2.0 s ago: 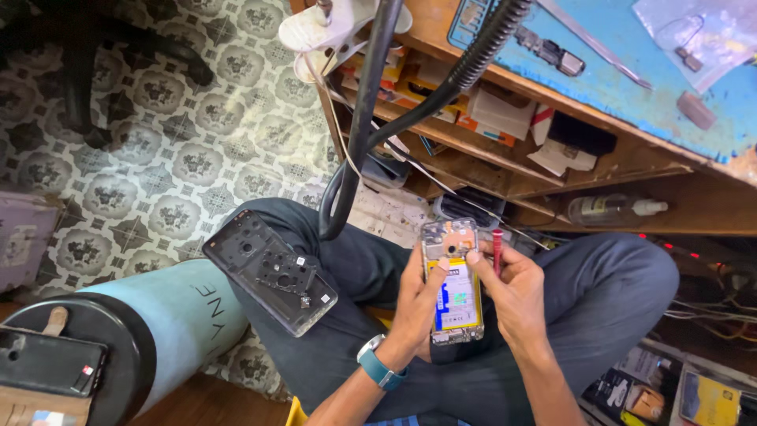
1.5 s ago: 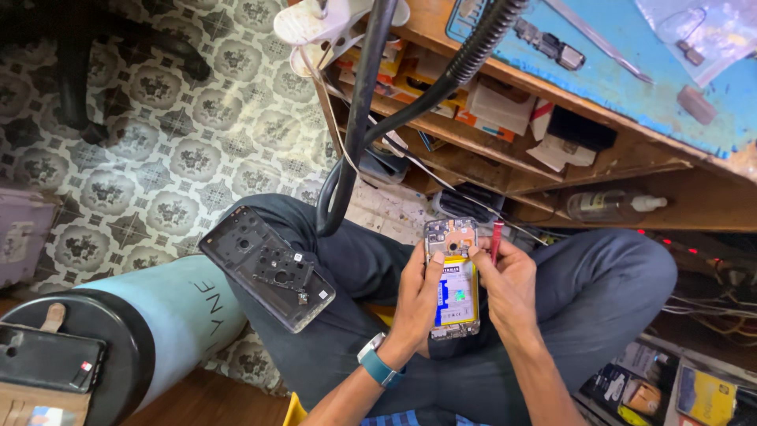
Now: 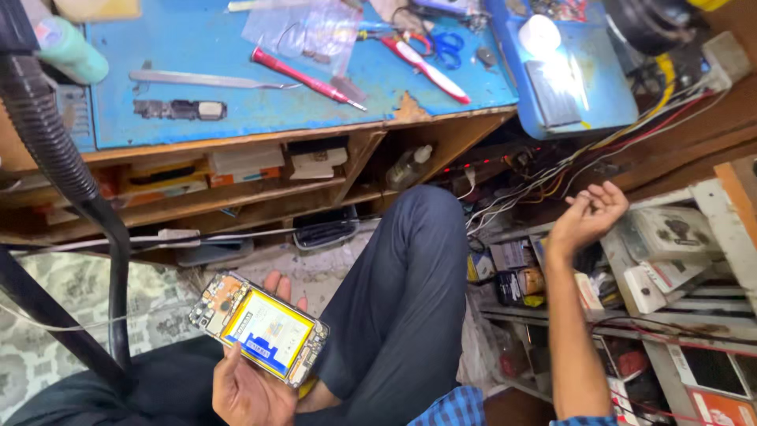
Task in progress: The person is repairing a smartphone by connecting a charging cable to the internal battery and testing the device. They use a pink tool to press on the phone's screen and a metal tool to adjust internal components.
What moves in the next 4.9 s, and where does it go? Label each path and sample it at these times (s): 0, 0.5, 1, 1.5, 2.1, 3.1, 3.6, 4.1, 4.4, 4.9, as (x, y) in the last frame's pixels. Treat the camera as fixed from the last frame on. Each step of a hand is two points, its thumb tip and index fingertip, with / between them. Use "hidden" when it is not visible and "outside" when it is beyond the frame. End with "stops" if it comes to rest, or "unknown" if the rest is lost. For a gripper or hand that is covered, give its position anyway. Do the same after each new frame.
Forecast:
opened smartphone with yellow-edged battery: (260, 328) (271, 330) (276, 330) (277, 329) (280, 332) (507, 335) (664, 310) (625, 319) (673, 358) (485, 316)
white charging cable: (591, 148) (591, 148) (609, 174) (596, 183) (662, 174) (676, 269) (741, 280) (730, 296) (697, 226) (544, 187)
left hand: (232, 345)/(236, 284) (252, 345)/(248, 287) (252, 349)/(252, 285) (261, 348)/(255, 288) (262, 353)/(258, 288) (541, 350)/(527, 291) (681, 382)/(648, 275) (633, 376)/(627, 338) (708, 418)/(701, 367) (515, 315)/(510, 270)
right hand: (582, 192)/(598, 182) (608, 156)/(610, 140) (627, 155)/(624, 149) (577, 177)/(576, 171) (642, 166)/(634, 170) (699, 226)/(690, 222) (744, 236)/(729, 232) (749, 244)/(732, 240) (680, 274)/(666, 271) (520, 327)/(512, 330)

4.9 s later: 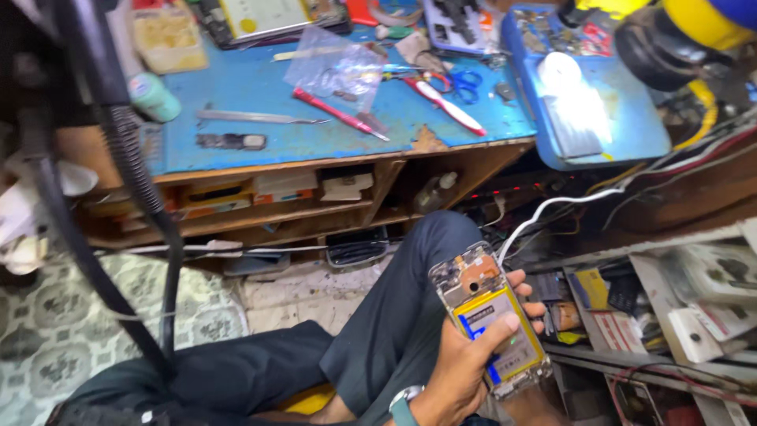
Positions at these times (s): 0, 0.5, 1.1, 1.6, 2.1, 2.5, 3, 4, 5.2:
opened smartphone with yellow-edged battery: (490, 319) (458, 297) (383, 335) (363, 340) (346, 339) (293, 306) (284, 306) (282, 289) (279, 295)
white charging cable: (568, 200) (562, 301) (531, 275) (498, 284) (492, 289) (484, 305) (460, 309) (507, 296) (512, 294)
left hand: (517, 319)/(518, 277) (472, 289)/(472, 254) (358, 321)/(360, 300) (330, 325)/(339, 309) (317, 320)/(324, 314) (324, 325)/(281, 288) (313, 318)/(285, 289) (315, 314)/(279, 277) (333, 321)/(275, 284)
right hand: (553, 348)/(544, 351) (608, 321)/(592, 310) (416, 304)/(406, 291) (378, 305)/(377, 302) (361, 310)/(358, 296) (359, 301)/(348, 280) (337, 332)/(336, 318) (348, 325)/(349, 312) (349, 329)/(354, 315)

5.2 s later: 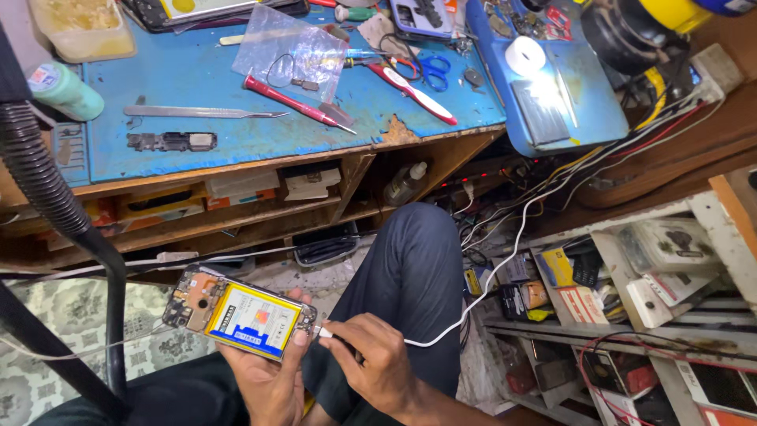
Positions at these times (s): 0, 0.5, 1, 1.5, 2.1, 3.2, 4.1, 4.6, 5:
opened smartphone with yellow-edged battery: (241, 314) (248, 317) (249, 316) (246, 320) (268, 295) (294, 299) (333, 301) stops
white charging cable: (487, 290) (461, 291) (457, 293) (456, 294) (474, 281) (480, 282) (484, 279) (496, 288) (498, 286)
left hand: (305, 335)/(235, 301) (297, 337)/(248, 308) (300, 335)/(244, 308) (299, 337)/(246, 310) (316, 332)/(281, 305) (337, 331)/(300, 303) (365, 348)/(335, 304) (359, 355)/(327, 304) (360, 356)/(329, 308)
right hand: (323, 342)/(327, 327) (325, 345)/(328, 333) (322, 345)/(324, 331) (322, 345)/(324, 332) (333, 332)/(336, 329) (355, 302)/(360, 286) (337, 269)/(333, 258) (334, 274)/(330, 260) (334, 279)/(332, 263)

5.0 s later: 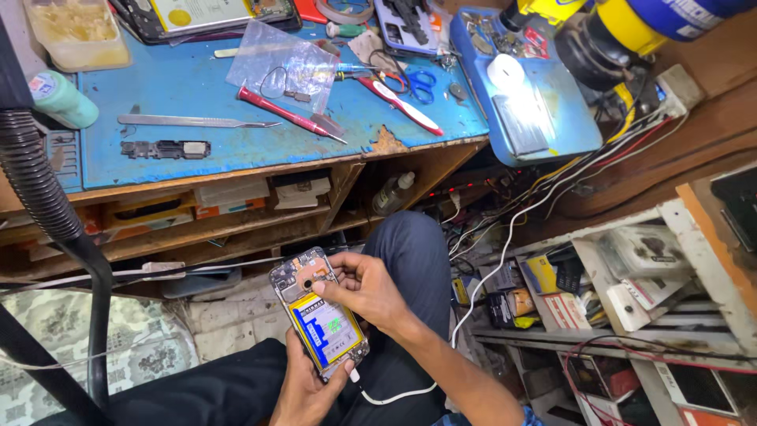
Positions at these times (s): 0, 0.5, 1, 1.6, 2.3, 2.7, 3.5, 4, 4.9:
opened smartphone with yellow-edged battery: (319, 312) (318, 314) (317, 316) (321, 318) (313, 315) (298, 311) (298, 313) (301, 313) (269, 349)
white charging cable: (479, 288) (477, 287) (478, 287) (479, 287) (480, 288) (481, 290) (483, 292) (484, 290) (438, 304)
left hand: (347, 363)/(315, 316) (347, 365)/(313, 317) (346, 366)/(313, 319) (346, 368)/(313, 317) (332, 361)/(306, 315) (313, 353)/(291, 312) (314, 351)/(293, 312) (299, 344)/(299, 318) (219, 370)/(255, 311)
right hand: (318, 287)/(316, 272) (323, 286)/(315, 272) (320, 284)/(313, 274) (323, 287)/(319, 276) (325, 283)/(311, 272) (329, 308)/(316, 291) (327, 310)/(315, 293) (332, 305)/(317, 293) (305, 410)/(293, 349)

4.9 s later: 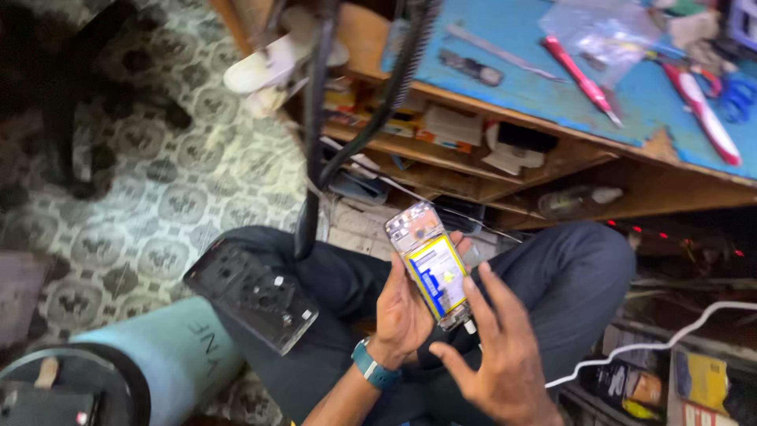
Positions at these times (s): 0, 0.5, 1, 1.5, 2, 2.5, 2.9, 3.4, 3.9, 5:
opened smartphone with yellow-edged battery: (434, 266) (459, 275) (460, 276) (459, 276) (451, 282) (443, 278) (445, 275) (445, 277) (444, 274) (448, 267)
white charging cable: (639, 347) (637, 340) (644, 342) (644, 347) (636, 322) (638, 313) (660, 303) (659, 307) (659, 316) (682, 347)
left hand: (392, 254)/(438, 229) (424, 264)/(434, 243) (428, 269)/(433, 246) (432, 274)/(433, 250) (425, 267)/(441, 237) (435, 280)/(438, 232) (438, 276)/(441, 230) (444, 277)/(444, 233) (440, 275)/(440, 231) (449, 273)/(448, 223)
right hand: (442, 334)/(475, 282) (496, 326)/(493, 308) (499, 324)/(488, 309) (500, 323)/(482, 307) (498, 323)/(488, 308) (505, 332)/(515, 282) (500, 313)/(492, 291) (497, 299)/(488, 299) (517, 301)/(493, 290) (508, 301)/(496, 286)

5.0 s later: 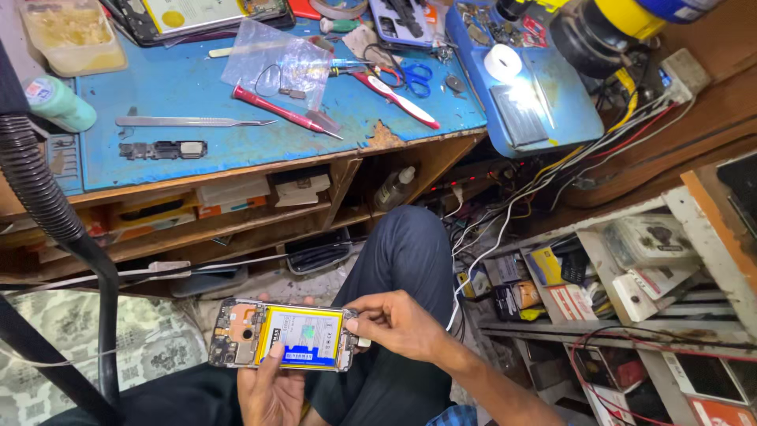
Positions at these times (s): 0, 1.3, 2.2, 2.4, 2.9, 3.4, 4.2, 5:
opened smartphone with yellow-edged battery: (284, 336) (310, 351) (303, 357) (301, 358) (306, 358) (310, 353) (270, 358) (272, 364)
white charging cable: (473, 270) (417, 319) (413, 317) (406, 319) (413, 278) (425, 273) (440, 321) (427, 317)
red and white toothbrush: (396, 101) hidden hidden hidden hidden hidden (383, 81) hidden
left hand: (283, 344)/(263, 297) (268, 352)/(291, 331) (277, 353)/(282, 331) (275, 355)/(282, 333) (254, 362)/(289, 346) (262, 360)/(279, 337) (203, 370)/(214, 317) (203, 385)/(232, 323)
right hand: (350, 325)/(338, 318) (300, 321)/(291, 313) (300, 320)/(291, 318) (306, 308)/(293, 316) (310, 309)/(298, 315) (307, 315)/(299, 318) (377, 93)/(386, 87) unknown

